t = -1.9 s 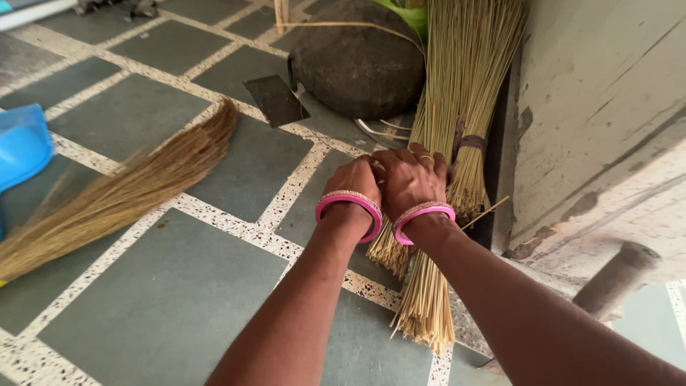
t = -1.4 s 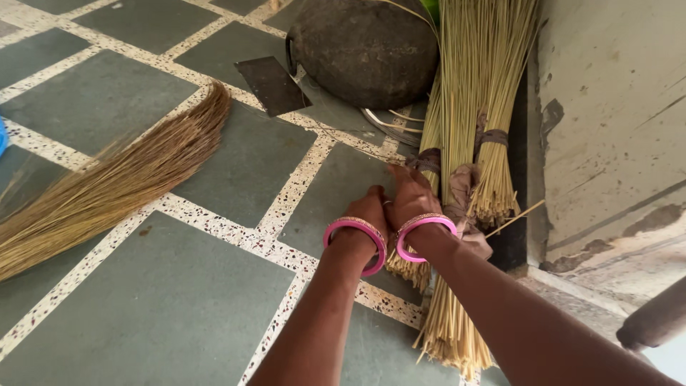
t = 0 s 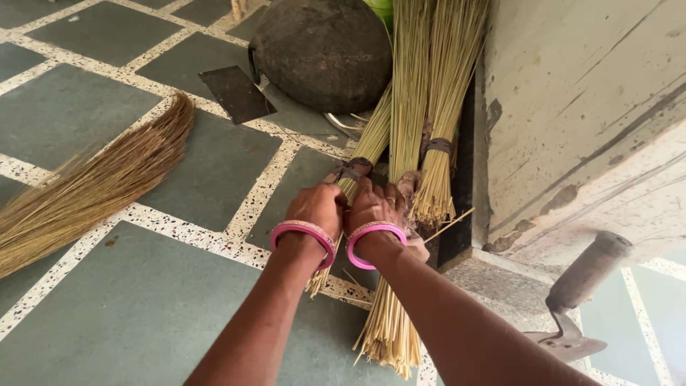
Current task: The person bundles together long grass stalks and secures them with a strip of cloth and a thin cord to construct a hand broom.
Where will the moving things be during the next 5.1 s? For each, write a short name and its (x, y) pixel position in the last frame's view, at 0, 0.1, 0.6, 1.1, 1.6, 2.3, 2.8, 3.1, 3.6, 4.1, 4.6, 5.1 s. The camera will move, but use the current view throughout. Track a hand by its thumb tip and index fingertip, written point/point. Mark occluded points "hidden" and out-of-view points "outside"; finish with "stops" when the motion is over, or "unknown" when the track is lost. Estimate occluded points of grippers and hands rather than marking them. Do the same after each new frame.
grass bundle tied with grey striped cloth: (450, 86) (450, 86) (448, 90) (434, 81) (423, 74) (417, 60) (415, 63) (410, 64) (390, 61) (392, 62) (390, 70) (391, 68)
grass bundle tied with pink cloth: (405, 139) (407, 139) (405, 142) (371, 168) (363, 191) (368, 168) (375, 154) (376, 151) (374, 157) (381, 161) (397, 137) (393, 137)
thin grass bundle tied with dark cloth: (376, 129) (379, 128) (378, 133) (358, 156) (348, 180) (318, 251) stops
left hand: (334, 193)/(341, 205) (338, 196)/(345, 201) (363, 206)/(369, 196) (375, 220)/(358, 181) (318, 148)/(338, 157) (297, 125)/(292, 122) (348, 160)/(333, 146) (311, 122)/(295, 133) (331, 139)/(310, 133) (327, 142)/(283, 125) (324, 188)/(275, 158) (338, 186)/(309, 170)
right hand: (349, 208)/(364, 178) (357, 208)/(380, 170) (378, 205)/(404, 169) (364, 166)/(357, 132) (323, 150)/(323, 116) (339, 127)/(362, 139) (359, 130)/(359, 157) (337, 147)/(337, 166) (287, 183)/(317, 148) (344, 225)/(383, 160) (354, 218)/(369, 157) (340, 216)/(352, 160)

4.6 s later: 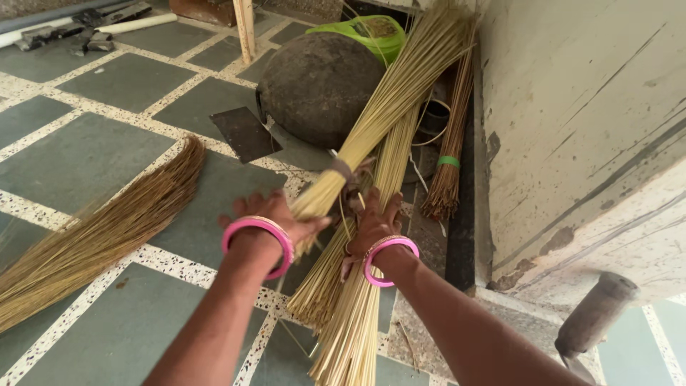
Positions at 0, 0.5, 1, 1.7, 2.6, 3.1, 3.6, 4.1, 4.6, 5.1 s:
grass bundle tied with grey striped cloth: (381, 116) (382, 112) (351, 138) (305, 167) outside hidden hidden hidden hidden hidden
grass bundle tied with pink cloth: (389, 177) (386, 176) (391, 174) (402, 197) stops
left hand: (323, 225)/(277, 198) (337, 222)/(309, 206) (252, 253)/(222, 213) (223, 242)/(216, 200) outside unknown
right hand: (353, 252)/(366, 193) (340, 251)/(350, 195) (318, 219)/(329, 178) (258, 198)/(264, 200) outside unknown

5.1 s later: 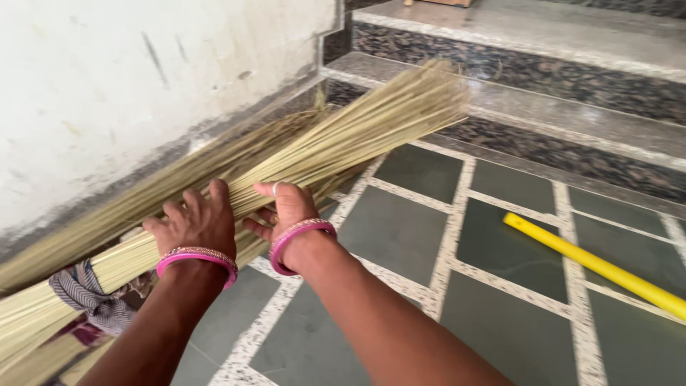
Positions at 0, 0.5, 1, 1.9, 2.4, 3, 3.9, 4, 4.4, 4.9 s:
grass bundle tied with grey striped cloth: (247, 193) (180, 223) (193, 213) (193, 213) (193, 213) hidden hidden hidden hidden hidden
left hand: (219, 230)/(210, 183) (146, 268)/(142, 219) (224, 239)/(225, 188) (460, 279)/(462, 266) outside outside outside outside outside outside
right hand: (259, 184)/(264, 186) (184, 241)/(216, 237) (248, 272)/(253, 215) (513, 284)/(489, 252) outside outside unknown

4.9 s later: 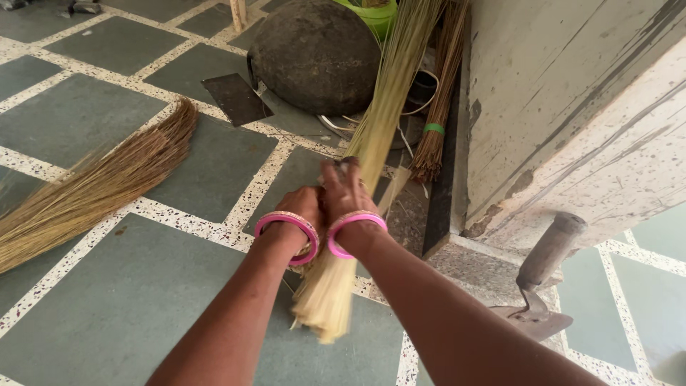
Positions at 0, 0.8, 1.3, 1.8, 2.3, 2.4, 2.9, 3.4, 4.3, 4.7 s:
grass bundle tied with pink cloth: (372, 145) (366, 144) (346, 143) (302, 130) (258, 131) (252, 131) (214, 145) (82, 163) hidden hidden
thin grass bundle tied with dark cloth: (353, 148) (387, 140) (387, 140) (387, 140) (387, 140) (387, 140) (387, 140) (387, 140) hidden hidden
left hand: (322, 212)/(322, 203) (313, 208)/(321, 206) (306, 202)/(290, 196) (235, 233)/(222, 210) (205, 242)/(190, 228) (183, 254)/(163, 200) (99, 269)/(59, 211) outside unknown
right hand: (339, 218)/(325, 163) (329, 225)/(327, 182) (310, 199)/(326, 162) (239, 188)/(246, 190) (184, 197)/(215, 198) (177, 211)/(204, 209) (126, 193)/(158, 182) outside/(57, 201) unknown

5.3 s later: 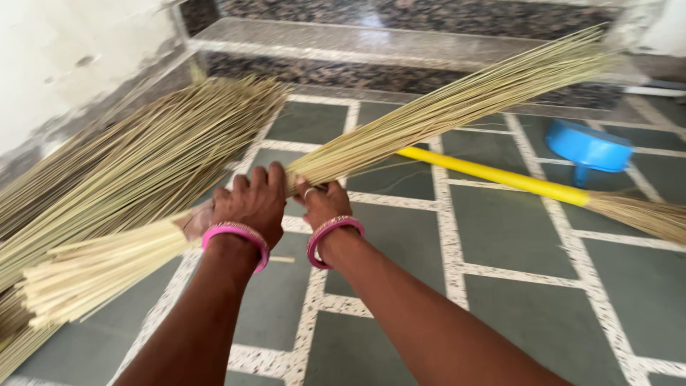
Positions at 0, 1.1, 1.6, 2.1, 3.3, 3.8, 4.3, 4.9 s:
grass bundle tied with pink cloth: (332, 159) outside (15, 190) (9, 199) (112, 141) (112, 141) hidden hidden
left hand: (270, 209)/(270, 178) outside outside outside (278, 214)/(273, 212) (432, 210)/(427, 213) (596, 208)/(590, 212) outside
right hand: (299, 179)/(303, 178) (29, 286)/(19, 228) (44, 285)/(14, 231) (43, 289)/outside (299, 221)/(301, 224) (451, 223)/(457, 221) (622, 223)/(619, 222) outside

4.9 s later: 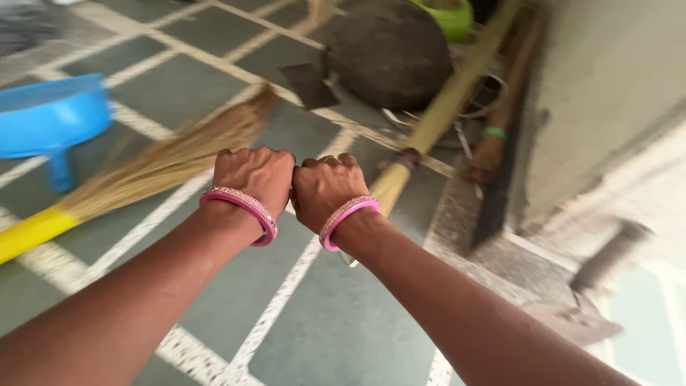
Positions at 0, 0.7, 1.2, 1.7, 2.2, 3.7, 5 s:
thin grass bundle tied with dark cloth: (434, 120) (443, 130) (437, 120) (423, 120) (421, 115) (414, 90) (360, 87)
left hand: (275, 185)/(274, 187) (368, 174)/(368, 170) (384, 180)/(370, 188) (354, 174)/(338, 186) (358, 205)/(340, 173) (357, 173)/(348, 126) (281, 171)/(262, 136)
right hand: (299, 194)/(305, 195) (371, 202)/(376, 169) (378, 192)/(395, 143) (358, 179)/(366, 179) (370, 163)/(358, 170) (367, 119)/(370, 129) (326, 91)/(340, 109)

